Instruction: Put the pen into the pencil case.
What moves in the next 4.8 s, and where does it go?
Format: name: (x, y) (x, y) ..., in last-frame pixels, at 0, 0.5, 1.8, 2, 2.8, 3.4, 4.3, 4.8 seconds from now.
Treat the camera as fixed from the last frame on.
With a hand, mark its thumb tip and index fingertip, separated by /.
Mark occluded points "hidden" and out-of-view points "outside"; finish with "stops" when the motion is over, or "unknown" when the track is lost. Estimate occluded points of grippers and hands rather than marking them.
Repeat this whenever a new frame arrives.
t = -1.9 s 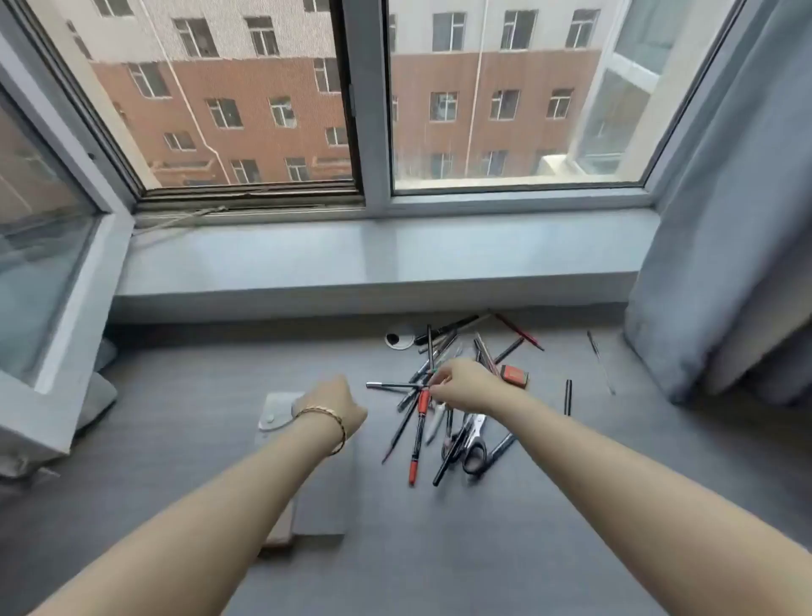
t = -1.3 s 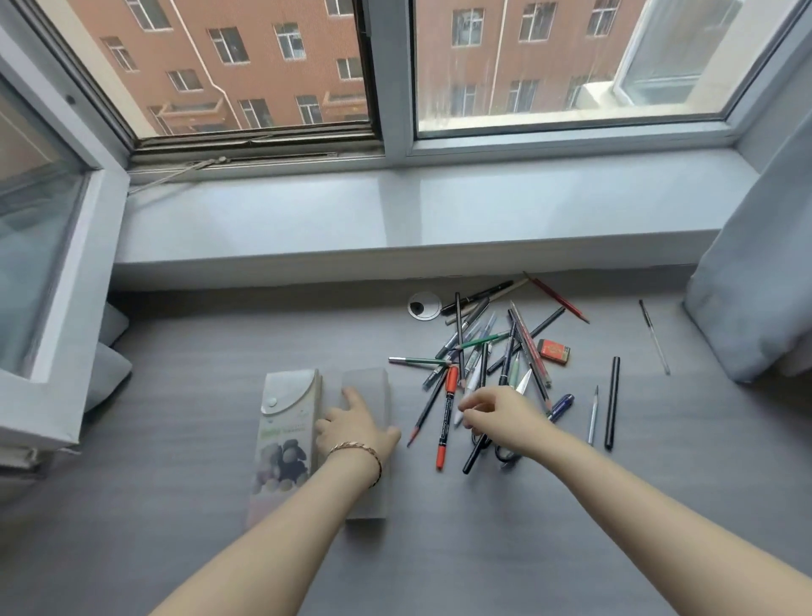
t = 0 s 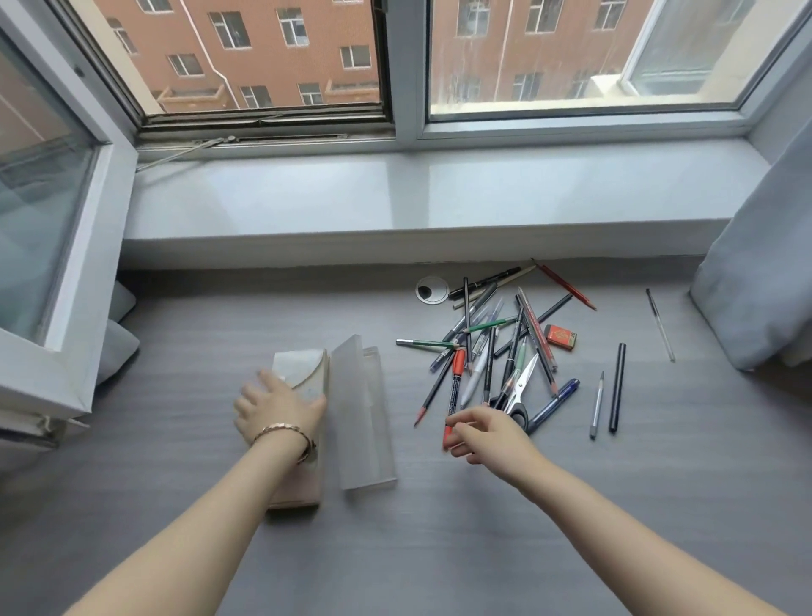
sheep-print pencil case: (297, 432) (391, 389) (362, 395) (367, 391) (376, 403) (356, 420) (403, 484) (394, 446)
green pencil with silver end: (426, 344) (426, 344) (426, 344) (426, 344) (426, 344) (422, 393) (428, 422) (443, 381)
thin black pencil: (467, 320) (467, 320) (462, 305) (456, 272) (469, 353) stops
black pencil with red tip: (433, 391) (433, 391) (433, 391) (433, 391) (433, 391) (431, 396) (438, 383) (445, 370)
left hand: (321, 394)/(260, 375) (429, 384)/(393, 321) (358, 324)/(357, 346) (365, 327)/(358, 348) (364, 327)/(366, 347) (343, 341)/(342, 359) (411, 406)/(410, 419) (386, 360)/(389, 391)
right hand: (460, 430)/(443, 424) (441, 365)/(466, 306) (469, 333)/(479, 326) (472, 296)/(478, 300) (449, 294)/(448, 306) (450, 387)/(433, 380) (441, 430)/(436, 396) (533, 350)/(536, 340)

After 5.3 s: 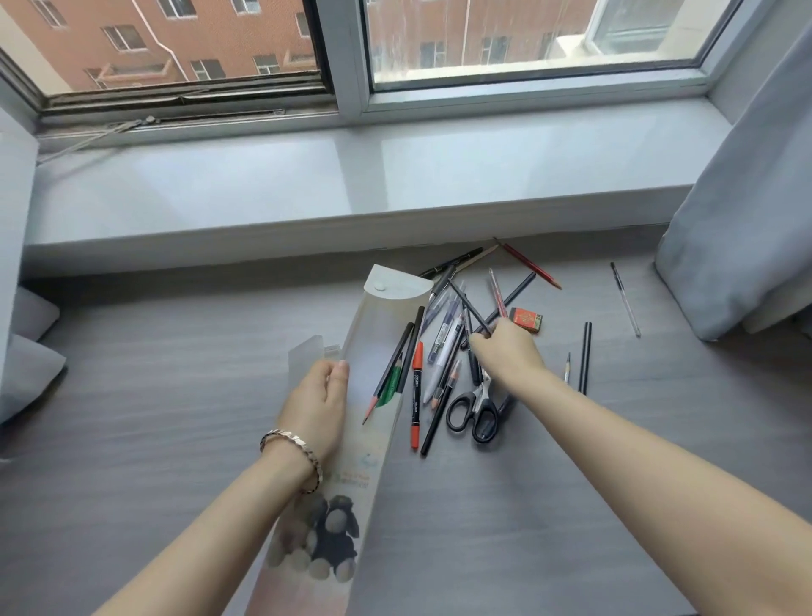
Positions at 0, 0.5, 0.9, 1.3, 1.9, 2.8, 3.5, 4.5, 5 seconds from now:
sheep-print pencil case: (349, 451) (341, 471) (352, 512) (319, 494) (325, 496) (351, 525) (368, 520) (383, 483) (414, 438)
long black pen: (585, 361) (585, 361) (585, 361) (585, 361) (585, 361) (585, 361) (585, 361) (541, 306) (458, 344)
slim silver pen: (567, 372) (567, 372) (567, 372) (567, 372) (567, 372) (567, 372) (567, 372) (502, 344) hidden
black marker: (472, 311) (401, 330) (382, 432) (336, 401) (336, 401) hidden hidden hidden hidden
black drawing pencil: (439, 410) (439, 410) (439, 410) (439, 410) (460, 422) (389, 413) (421, 393) (421, 393) hidden
left hand: (340, 355)/(342, 390) (335, 372)/(337, 405) (359, 395)/(356, 433) (301, 391)/(308, 426) (313, 392)/(314, 429) (356, 402)/(358, 434) (382, 402)/(378, 438) (389, 376)/(387, 414) (413, 340)/(412, 374)
right hand: (480, 336)/(485, 341) (447, 343)/(424, 322) (401, 433)/(371, 407) (459, 384)/(443, 379) (477, 388)/(455, 386) (409, 451)/(392, 441) (427, 452)/(409, 430) (506, 315)/(510, 325) (433, 365)/(448, 360)

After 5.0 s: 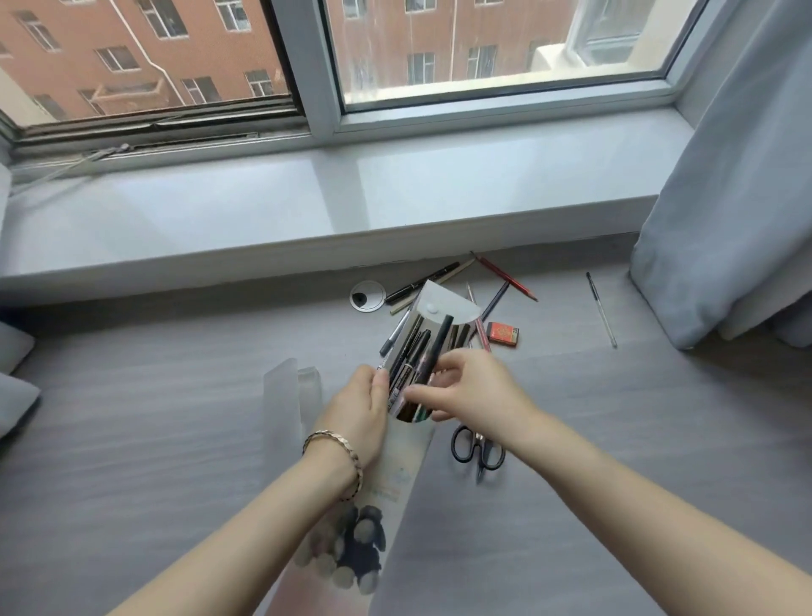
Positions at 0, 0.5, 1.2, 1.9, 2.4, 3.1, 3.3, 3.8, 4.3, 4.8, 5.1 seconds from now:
sheep-print pencil case: (383, 464) (397, 402) (336, 418) (327, 517) (306, 523) (296, 453) (301, 420) (303, 427) (326, 466) (310, 524) (306, 525)
red pencil: (505, 277) (505, 277) (491, 293) (454, 303) (387, 405) (345, 360) stops
long black pen: (429, 365) (445, 325) hidden hidden hidden hidden hidden hidden hidden hidden hidden
dark blue pencil: (486, 315) (486, 315) (470, 341) (433, 344) (365, 367) (365, 367) (365, 367) (365, 367) hidden hidden hidden
black pen with gold lettering: (422, 282) (422, 282) (422, 282) (422, 282) (422, 282) (422, 282) (415, 290) (442, 284) (424, 313) (356, 403) (344, 433)
plain wooden pencil: (433, 286) (433, 286) (433, 286) (433, 286) (433, 286) (433, 286) (433, 286) (435, 296) (418, 314) (356, 391) (355, 398)
left hand: (382, 363)/(380, 397) (394, 317)/(391, 347) (320, 334)/(327, 365) (333, 401)/(327, 439) (306, 410)/(306, 448) (288, 351)/(301, 376) (286, 328)/(291, 358) (290, 338)/(295, 370) (323, 366)/(328, 398) (313, 418)/(314, 454) (303, 417)/(308, 453)
right hand: (400, 388)/(418, 381) (550, 292)/(552, 279) (485, 307)/(491, 312) (426, 327)/(417, 337) (406, 404)/(398, 401) (459, 282)/(435, 274) (438, 273)/(417, 266) (454, 297)/(455, 285) (387, 337)/(389, 334) (331, 374)/(334, 380) (347, 361)/(350, 358)

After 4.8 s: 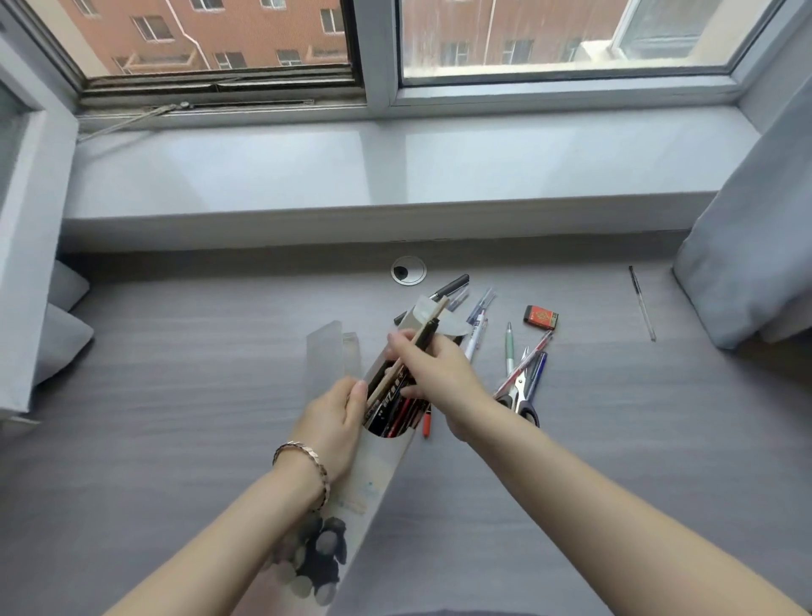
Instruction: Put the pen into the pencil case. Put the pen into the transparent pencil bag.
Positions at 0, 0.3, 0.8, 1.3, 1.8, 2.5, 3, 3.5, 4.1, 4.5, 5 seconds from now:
sheep-print pencil case: (355, 472) (352, 473) (343, 482) (326, 468) (336, 487) (355, 485) (375, 445) (346, 446) (255, 476) (256, 466) (256, 466)
transparent pencil box: (332, 378) (332, 378) (332, 378) (332, 378) (332, 378) (332, 378) (332, 378) (332, 378) (332, 378) (329, 405) (359, 410)
black-handled scissors: (519, 400) (519, 400) (519, 400) (511, 397) (484, 358) (268, 394) stops
eraser in orange sleeve: (540, 318) (540, 318) (540, 318) (540, 318) (538, 318) (535, 318) (501, 298) (254, 386) stops
red-capped twin marker: (426, 417) (426, 417) (426, 417) (426, 417) (426, 417) (426, 417) (426, 417) (426, 417) (426, 417) (428, 376) (478, 341)
clear red gel pen: (525, 363) (525, 363) (525, 363) (525, 363) (484, 302) (508, 303) (507, 293) (507, 302) stops
white pen: (475, 343) (475, 343) (475, 343) (475, 343) (475, 343) (475, 343) (475, 343) (475, 343) (475, 343) (475, 343) (470, 367)
black pen with gold lettering: (403, 365) (391, 392) hidden hidden hidden hidden hidden hidden hidden hidden hidden
plain wooden pencil: (406, 353) (405, 359) (389, 387) (363, 369) (363, 369) hidden hidden hidden hidden hidden hidden
left hand: (362, 375)/(362, 409) (353, 373)/(356, 407) (345, 376)/(347, 403) (315, 368)/(320, 399) (351, 381)/(349, 416) (371, 378)/(369, 408) (379, 346)/(374, 380) (327, 356)/(333, 393) (248, 402)/(231, 395) (362, 404)/(321, 361) (384, 413)/(351, 361)
right hand: (387, 332)/(387, 339) (402, 322)/(408, 318) (391, 344)/(410, 308) (510, 415)/(527, 405) (507, 355)/(469, 346) (527, 318)/(509, 303) (498, 305)/(502, 289) (408, 342)/(408, 326) (445, 381)/(439, 380) (430, 390)/(440, 368) (463, 353)/(473, 363)

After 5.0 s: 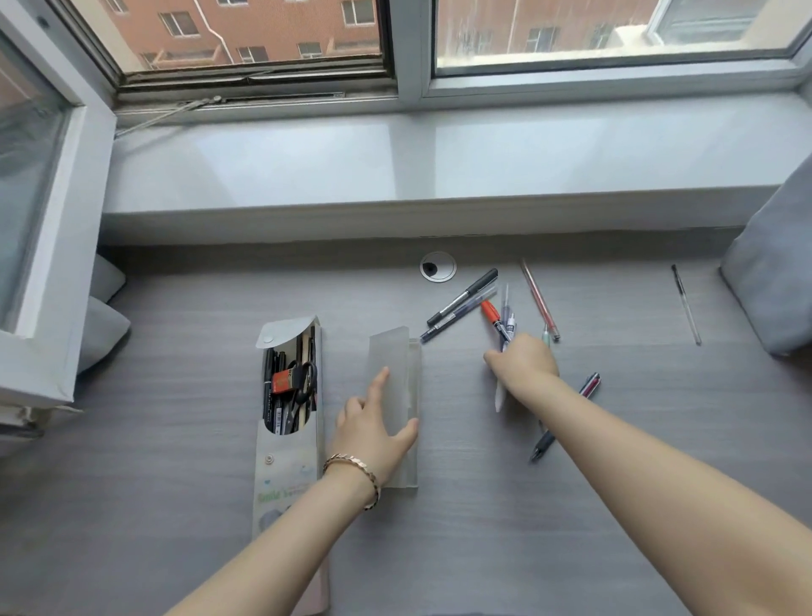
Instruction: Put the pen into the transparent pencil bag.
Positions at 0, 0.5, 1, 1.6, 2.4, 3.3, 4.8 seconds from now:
transparent pencil box: (395, 410) (428, 423) (438, 431) (437, 432) (426, 405) (423, 382) (475, 404)
red-capped twin marker: (510, 340) (437, 395) (478, 431) stops
clear red gel pen: (540, 302) (540, 302) (540, 302) (540, 302) (547, 286) (484, 316) (604, 366)
dark blue multicolor pen: (567, 417) (567, 417) (567, 417) (551, 385) hidden hidden hidden
green and white pen: (552, 375) (552, 375) (552, 375) (534, 373) hidden hidden (459, 386)
white pen: (504, 368) (442, 394) hidden hidden hidden hidden hidden
black-capped gel pen: (462, 297) (462, 297) (462, 297) (462, 297) (462, 297) (480, 346) (473, 392)
left hand: (415, 412)/(382, 359) (434, 419)/(400, 366) (440, 423)/(405, 369) (442, 424)/(410, 368) (435, 403)/(403, 353) (435, 392)/(400, 344) (465, 401)/(432, 359)
right hand: (496, 353)/(505, 363) (426, 403)/(434, 429) (476, 417)/(464, 422) (544, 398)/(560, 382) (549, 303)/(558, 286) (473, 345)/(470, 339) (463, 404)/(455, 401)

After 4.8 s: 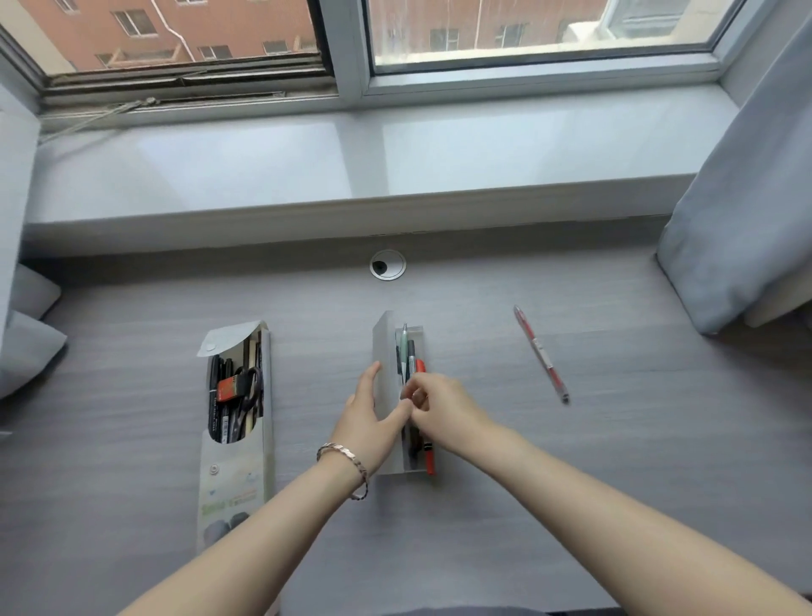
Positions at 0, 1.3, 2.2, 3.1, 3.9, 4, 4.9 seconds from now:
transparent pencil box: (403, 400) (396, 410) stops
clear red gel pen: (542, 354) (437, 399) (435, 378) (433, 367) (444, 416) (436, 431) (425, 379)
black-capped gel pen: (412, 387) (402, 417) (402, 417) (402, 417) (430, 403) (426, 417) (418, 443)
left hand: (409, 397)/(378, 357) (423, 485)/(389, 445) (418, 468)/(382, 383) stops
right hand: (409, 400)/(402, 397) (433, 401)/(435, 402) (425, 392)/(420, 370) (414, 371)/(417, 369) (423, 415)/(413, 402) (425, 426)/(413, 421) (411, 383)/(415, 379)

